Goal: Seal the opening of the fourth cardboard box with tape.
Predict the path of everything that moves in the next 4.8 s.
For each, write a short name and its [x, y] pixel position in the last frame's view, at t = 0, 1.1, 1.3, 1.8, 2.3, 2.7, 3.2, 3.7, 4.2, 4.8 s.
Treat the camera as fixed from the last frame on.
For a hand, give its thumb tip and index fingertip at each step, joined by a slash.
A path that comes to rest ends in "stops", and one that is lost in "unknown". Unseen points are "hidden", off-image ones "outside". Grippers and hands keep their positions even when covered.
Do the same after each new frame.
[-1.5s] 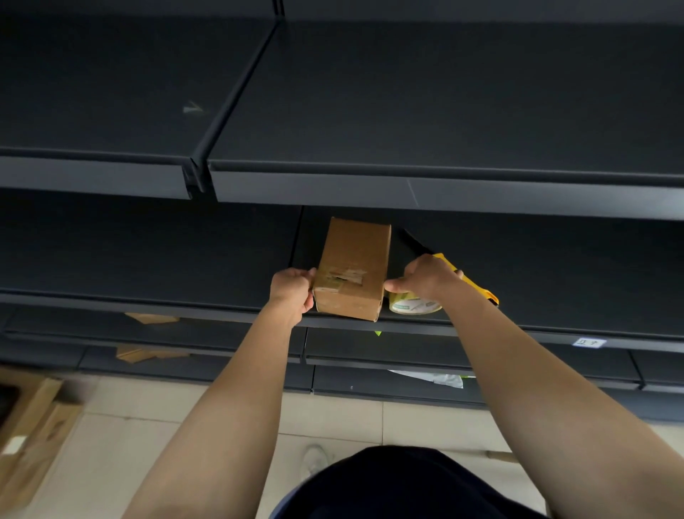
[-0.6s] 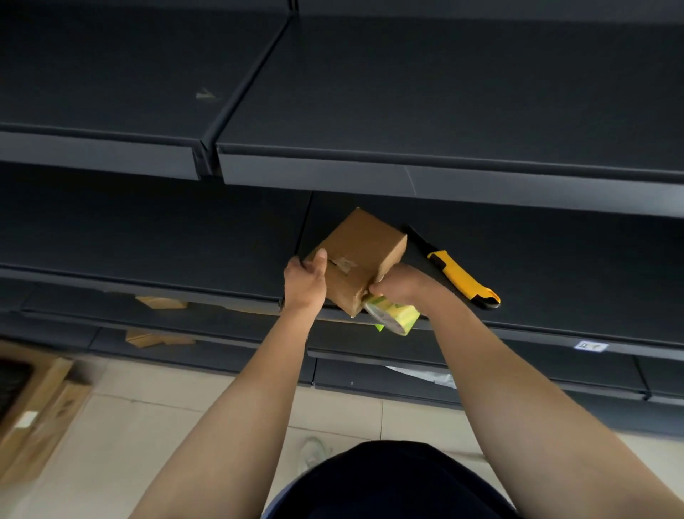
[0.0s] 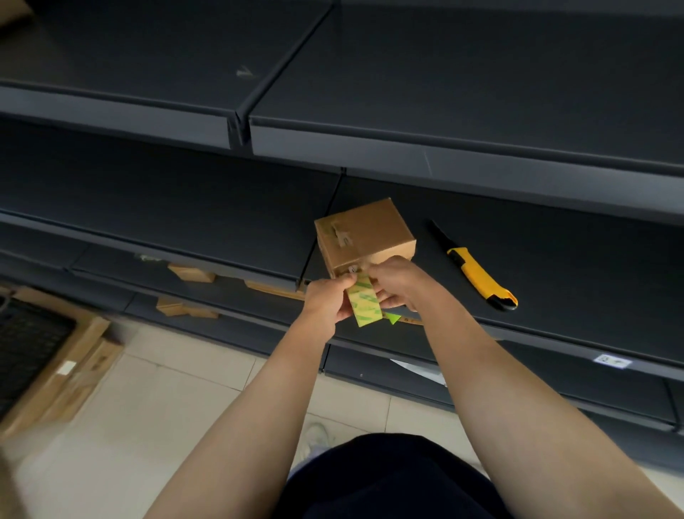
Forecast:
yellow-green tape roll: [364, 301] [351, 286] [348, 286] [340, 290] [335, 303] [345, 305] [347, 298] [341, 290] [380, 284] [388, 281]
yellow and black knife: [478, 274] [412, 269] [408, 278] [444, 286] [461, 274] [460, 254] [444, 247] stops
left hand: [357, 278]/[355, 283] [350, 255]/[342, 262] [348, 256]/[342, 263] [348, 257]/[339, 266] [344, 278]/[340, 271] [347, 282]/[352, 276] [344, 276]/[346, 271] [331, 263]/[332, 263] [356, 244]/[362, 247] [343, 235]/[354, 230]
right hand: [364, 266]/[362, 284] [394, 271]/[399, 269] [392, 282]/[396, 274] [396, 282]/[399, 276] [446, 282]/[438, 264] [432, 289]/[446, 260] [336, 285]/[337, 294] [334, 287]/[331, 286] [367, 271]/[367, 268] [381, 272]/[383, 271]

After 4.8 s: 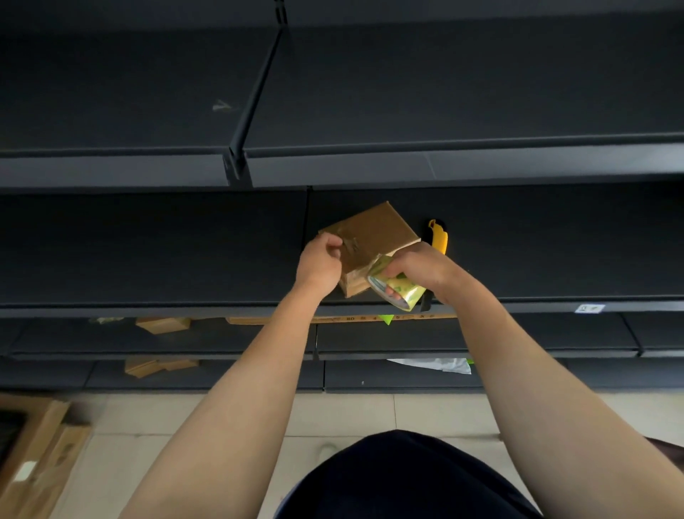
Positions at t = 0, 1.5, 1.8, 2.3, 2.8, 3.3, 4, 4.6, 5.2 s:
yellow-green tape roll: [394, 284] [407, 284] [402, 282] [439, 282] [429, 289] [421, 291] [401, 306] [398, 311] [361, 269]
left hand: [336, 250]/[344, 242] [368, 256]/[374, 264] [365, 256]/[369, 260] [307, 235]/[305, 238] [309, 254]/[305, 256] [317, 256]/[317, 261] [335, 255]/[315, 244] [371, 278]/[325, 248] [324, 236]/[327, 257]
right hand: [386, 277]/[387, 275] [396, 282]/[399, 278] [376, 263]/[401, 277] [398, 256]/[437, 270] [392, 267]/[423, 271] [384, 272]/[413, 266] [368, 281]/[393, 278] [365, 280]/[393, 288] [329, 233]/[343, 262]

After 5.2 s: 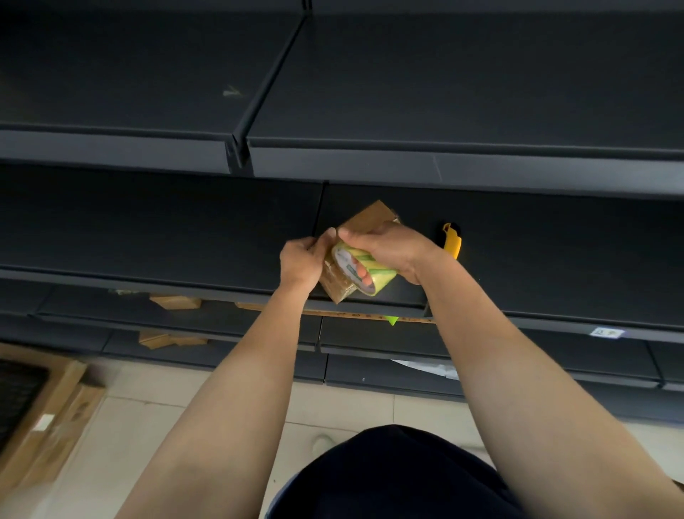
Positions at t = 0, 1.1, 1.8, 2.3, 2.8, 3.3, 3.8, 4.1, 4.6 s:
small cardboard box with shipping label: [361, 238] [364, 245] [348, 241] [352, 248] [354, 244] [352, 243] stops
yellow-green tape roll: [363, 268] [372, 311] [372, 285] [383, 314] [363, 312] [345, 306] [335, 314] [337, 313] [347, 314]
left hand: [331, 231]/[332, 252] [366, 273]/[327, 234] [326, 229]/[318, 234] [324, 226]/[318, 248] [334, 258]/[307, 257] [340, 280]/[343, 285] [338, 285]/[324, 285] [339, 288]/[331, 286] [347, 285]/[343, 288]
right hand: [333, 228]/[346, 259] [354, 278]/[359, 298] [349, 251]/[351, 272] [361, 280]/[380, 314] [345, 276]/[352, 301] [342, 265]/[342, 291] [347, 253]/[354, 270] [349, 251]/[355, 274] [353, 257]/[363, 277]

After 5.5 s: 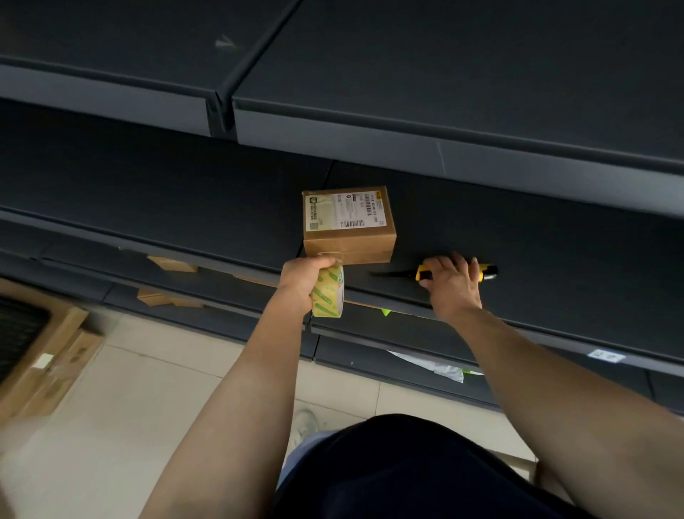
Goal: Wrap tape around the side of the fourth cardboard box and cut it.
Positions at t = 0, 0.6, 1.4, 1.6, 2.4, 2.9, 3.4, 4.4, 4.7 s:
small cardboard box with shipping label: [348, 225] [348, 225] [348, 225] [348, 225] [333, 213] stops
yellow-green tape roll: [328, 291] [325, 290] [305, 286] [308, 284] [277, 300] [318, 294] [389, 288] [474, 288] [481, 292]
yellow and black knife: [449, 273] [403, 270] [426, 267] [430, 263] [422, 263] stops
left hand: [339, 263]/[334, 265] [337, 257]/[326, 265] [319, 257]/[314, 261] [318, 255]/[316, 260] [287, 266]/[283, 268] [317, 263]/[315, 268] [376, 270]/[366, 275] [451, 273]/[440, 263] [457, 276]/[465, 269]
right hand: [425, 277]/[426, 258] [381, 263]/[382, 259] [393, 265]/[394, 251] [398, 275]/[401, 247] [343, 244]/[332, 210] [317, 275]/[333, 304] [378, 287]/[377, 303] [462, 298]/[460, 303] [473, 300]/[469, 305]

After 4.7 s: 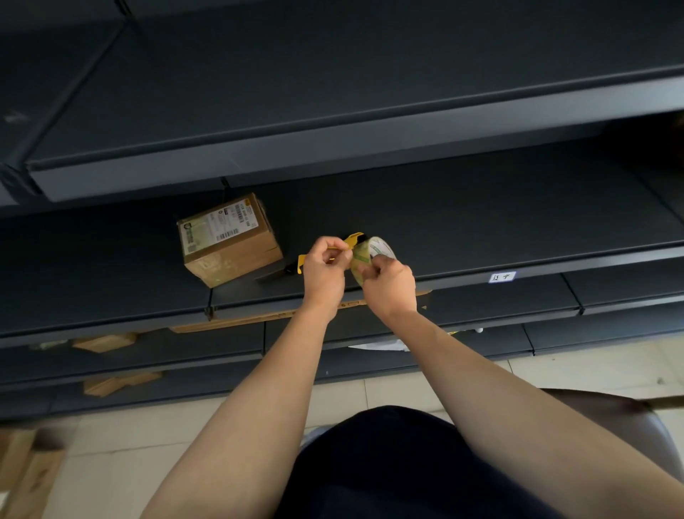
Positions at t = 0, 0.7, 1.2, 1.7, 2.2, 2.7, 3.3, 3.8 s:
small cardboard box with shipping label: [229, 239] [229, 239] [229, 239] [229, 236] [229, 225] [213, 251] [211, 252] [208, 253]
yellow-green tape roll: [373, 260] [410, 250] stops
left hand: [348, 254]/[349, 246] [348, 263]/[346, 252] [248, 263]/[254, 256] [209, 261]/[190, 236] [187, 231]/[187, 224] [186, 255]/[190, 256] [197, 248]/[185, 264] [178, 248]/[183, 264]
right hand: [368, 270]/[367, 276] [408, 275]/[401, 261] [320, 247]/[320, 231] [260, 252]/[269, 236] [207, 221]/[270, 198] [210, 249]/[229, 242] [217, 246]/[222, 255] [225, 244]/[236, 250]

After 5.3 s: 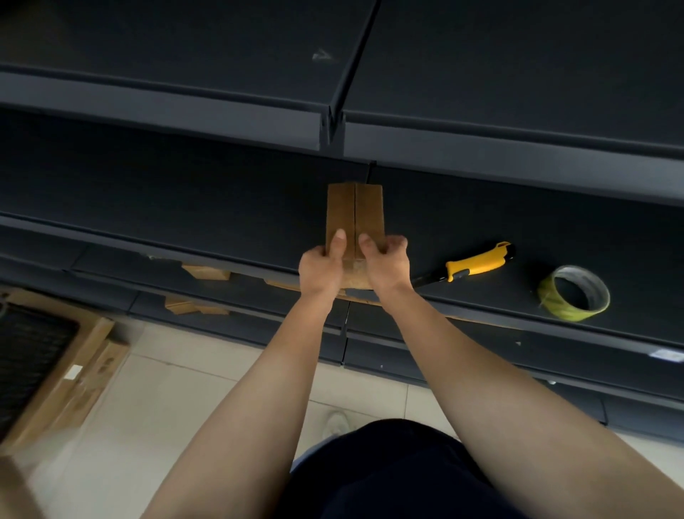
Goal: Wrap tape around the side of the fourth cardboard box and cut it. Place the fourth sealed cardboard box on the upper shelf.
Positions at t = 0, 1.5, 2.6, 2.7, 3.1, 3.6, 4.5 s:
small cardboard box with shipping label: [355, 232] [291, 248] outside outside outside outside outside
left hand: [339, 229]/[343, 253] [293, 277]/[267, 270] outside outside outside outside outside
right hand: [365, 232]/[379, 237] [303, 266]/[321, 230] outside outside outside outside outside

